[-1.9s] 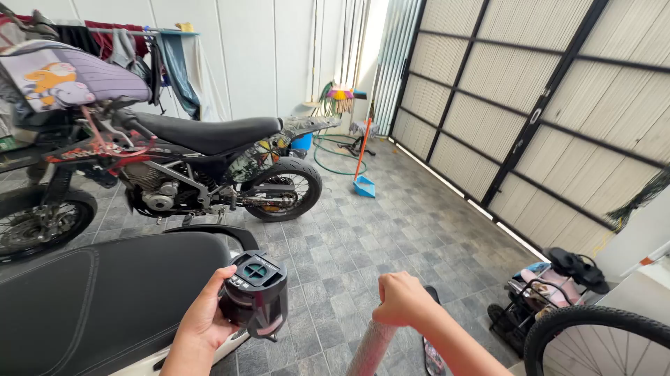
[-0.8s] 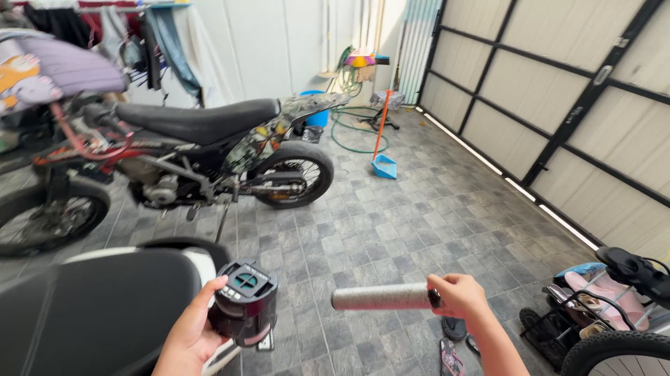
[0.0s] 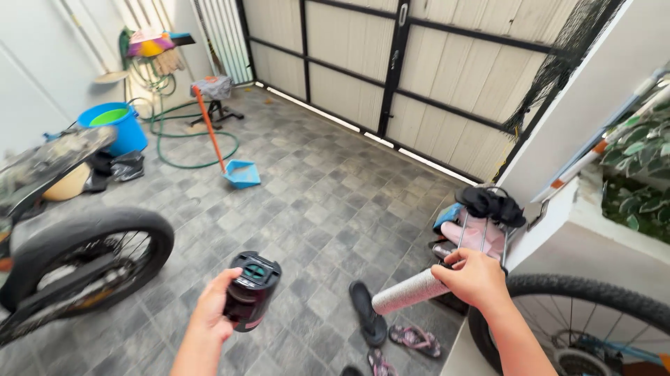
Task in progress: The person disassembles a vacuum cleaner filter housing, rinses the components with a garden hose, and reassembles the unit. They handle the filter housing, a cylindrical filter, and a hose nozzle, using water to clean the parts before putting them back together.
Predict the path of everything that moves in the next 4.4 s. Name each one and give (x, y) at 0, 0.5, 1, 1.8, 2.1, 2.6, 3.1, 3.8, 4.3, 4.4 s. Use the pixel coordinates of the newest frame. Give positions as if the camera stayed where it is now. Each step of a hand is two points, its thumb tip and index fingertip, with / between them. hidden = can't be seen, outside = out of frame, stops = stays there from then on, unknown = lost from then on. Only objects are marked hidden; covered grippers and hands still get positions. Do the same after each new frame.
black vacuum filter housing: (251, 290) (286, 228) (265, 197) (216, 163) (202, 129) (180, 101) (145, 93) (153, 70) (158, 58) (158, 56)
gray cylindrical roller filter: (410, 291) (380, 235) (369, 197) (235, 127) (200, 98) (174, 86) (136, 83) (150, 62) (156, 50) (156, 48)
blue dustpan with orange handle: (241, 172) (241, 172) (241, 172) (241, 172) (241, 172) (241, 172) (236, 153) (233, 149) (233, 117) (235, 109)
small black square filter insert: (255, 272) (291, 216) (274, 189) (218, 166) (204, 131) (182, 101) (148, 93) (155, 70) (160, 58) (159, 56)
left hand: (237, 271)/(245, 271) (275, 208)/(278, 211) (260, 177)/(255, 180) (219, 138)/(210, 129) (206, 106)/(202, 101) (176, 82)/(169, 87) (136, 78)/(130, 83) (150, 58)/(147, 62) (156, 47)/(153, 51) (156, 44)/(154, 49)
right hand: (436, 272)/(449, 264) (395, 217)/(404, 206) (374, 175)/(378, 164) (233, 118)/(228, 108) (193, 94)/(191, 87) (177, 80)/(178, 85) (197, 92)/(195, 85) (212, 92)/(213, 93) (214, 62)/(216, 63) (218, 58)/(219, 58)

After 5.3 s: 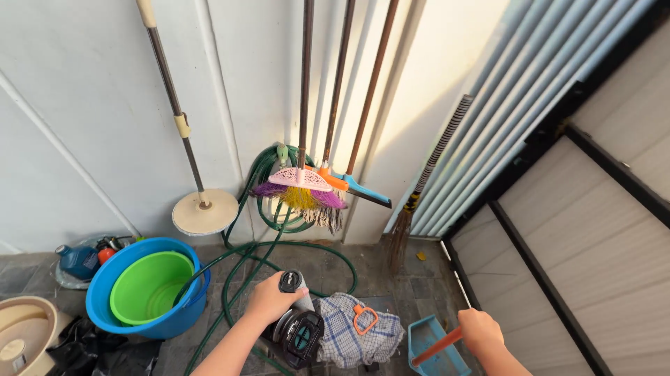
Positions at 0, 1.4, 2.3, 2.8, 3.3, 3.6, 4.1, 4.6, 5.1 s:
black vacuum filter housing: (297, 334) (328, 299) outside outside outside outside outside outside outside
gray cylindrical roller filter: (297, 291) (315, 265) outside outside outside outside outside outside outside
blue dustpan with orange handle: (435, 350) (401, 287) (393, 278) stops
small black square filter insert: (303, 337) (333, 299) outside outside outside outside outside outside outside
left hand: (306, 292)/(293, 280) (321, 264)/(304, 260) outside outside outside outside outside outside outside
right hand: (471, 331)/(467, 328) (437, 258)/(434, 253) (297, 341)/(295, 324) outside outside outside outside outside outside

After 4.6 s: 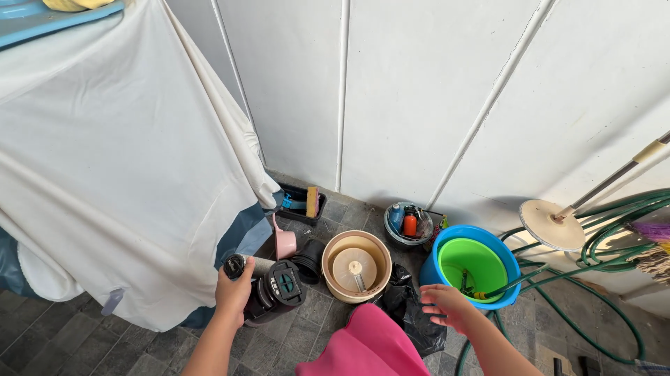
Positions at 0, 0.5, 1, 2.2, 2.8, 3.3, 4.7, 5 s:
black vacuum filter housing: (276, 290) (275, 301) (271, 300) (305, 317) (381, 365) outside (554, 292) (557, 305)
gray cylindrical roller filter: (251, 266) (253, 272) (253, 269) (288, 284) (362, 331) outside (540, 265) (540, 273)
small black square filter insert: (287, 283) (287, 293) (283, 291) (318, 311) (395, 360) outside (562, 293) (564, 306)
left hand: (251, 260)/(238, 263) (255, 266)/(242, 269) (255, 264)/(241, 265) (293, 279)/(277, 278) (368, 328)/(344, 319) outside (549, 257)/(519, 256) (543, 268)/(517, 271)
right hand: (425, 293)/(420, 291) (419, 290)/(415, 285) (429, 292)/(426, 285) (442, 330)/(437, 323) outside outside (665, 274)/(665, 266) (663, 232)/outside

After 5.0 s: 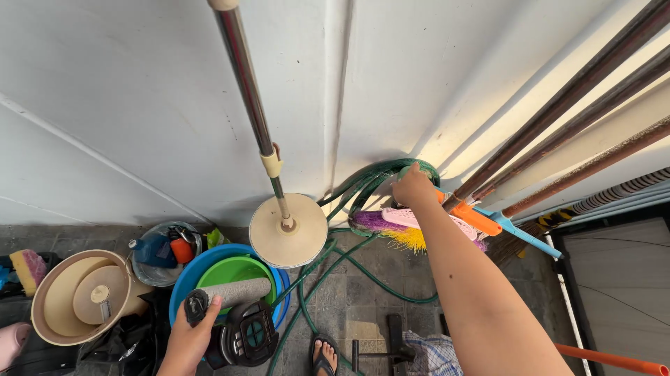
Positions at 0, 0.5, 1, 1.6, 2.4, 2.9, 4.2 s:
black vacuum filter housing: (244, 336) (252, 335) outside outside outside outside outside
gray cylindrical roller filter: (230, 295) (234, 297) (222, 320) outside outside outside outside
small black square filter insert: (255, 333) (264, 330) outside outside outside hidden outside
left hand: (218, 295)/(206, 298) (226, 298)/(211, 301) (212, 337)/(202, 330) outside outside outside outside
right hand: (398, 184)/(419, 168) (404, 191)/(393, 165) outside/(224, 374) outside outside outside outside

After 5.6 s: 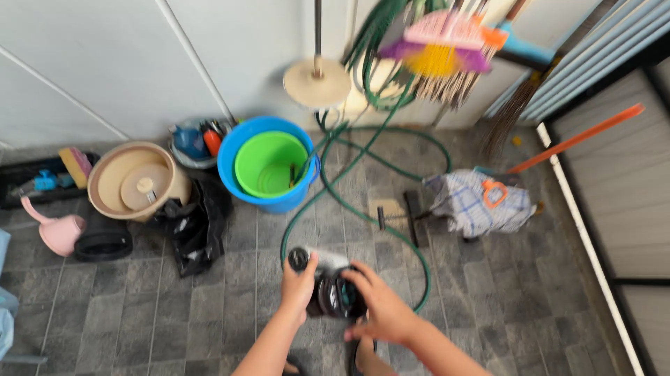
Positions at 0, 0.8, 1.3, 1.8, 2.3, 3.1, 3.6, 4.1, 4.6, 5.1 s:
black vacuum filter housing: (337, 295) (350, 237) (350, 242) (354, 242) (357, 243) (357, 243) (356, 239) (362, 236) stops
gray cylindrical roller filter: (319, 259) (318, 234) stops
small black square filter insert: (349, 294) (352, 235) (351, 240) (352, 239) (354, 238) (355, 233) (356, 230) (367, 229) (369, 204) (364, 191)
spray nozzle on green garden hose: (293, 175) hidden hidden (286, 186) (285, 173) (368, 213) (372, 247) (383, 241) (394, 235) (387, 233)
left hand: (315, 254)/(304, 254) (312, 219)/(303, 219) (298, 209)/(294, 209) (271, 184)/(268, 185) (272, 186)/(267, 186) (375, 243)/(372, 220) (355, 244)/(354, 218) (367, 240)/(363, 224) (367, 192)/(372, 199) (362, 181)/(363, 189)
right hand: (349, 339)/(343, 274) (352, 250)/(354, 228) (355, 257)/(359, 232) (287, 175)/(289, 168) (301, 165)/(312, 155) (374, 232)/(377, 213) (376, 254)/(385, 257) (385, 248)/(398, 258) (393, 243)/(403, 254) (384, 239)/(397, 250)

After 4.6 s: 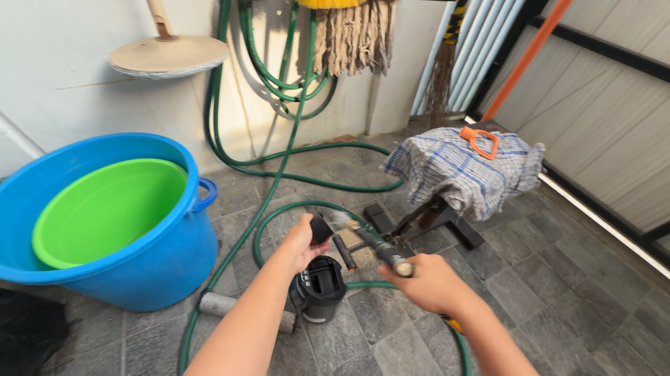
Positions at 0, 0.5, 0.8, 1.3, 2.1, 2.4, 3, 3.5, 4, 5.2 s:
black vacuum filter housing: (318, 288) (318, 288) (318, 288) (318, 288) (318, 288) (318, 288) (318, 288) (309, 292) (311, 295) (342, 294)
small black square filter insert: (319, 230) (308, 220) (312, 223) (305, 227) (303, 230) (302, 230) (282, 343) (282, 358) (282, 358) hidden
spray nozzle on green garden hose: (377, 247) (362, 248) (355, 244) (355, 249) (339, 252) (339, 247) (372, 345) (354, 336) stops
left hand: (311, 213)/(323, 226) (300, 206)/(307, 219) (302, 209)/(307, 221) (295, 216)/(299, 223) (300, 242)/(300, 214) (304, 244)/(300, 215) (289, 354)/(276, 331) (327, 335)/(296, 278) (330, 327)/(320, 280) (352, 329)/(348, 279)
right hand: (383, 270)/(409, 288) (361, 269)/(395, 285) (356, 265)/(387, 282) (358, 267)/(386, 277) (346, 272)/(375, 278) (340, 267)/(370, 274) (393, 373)/(395, 335) (326, 312)/(311, 258) (325, 318)/(319, 273) (361, 320)/(351, 270)

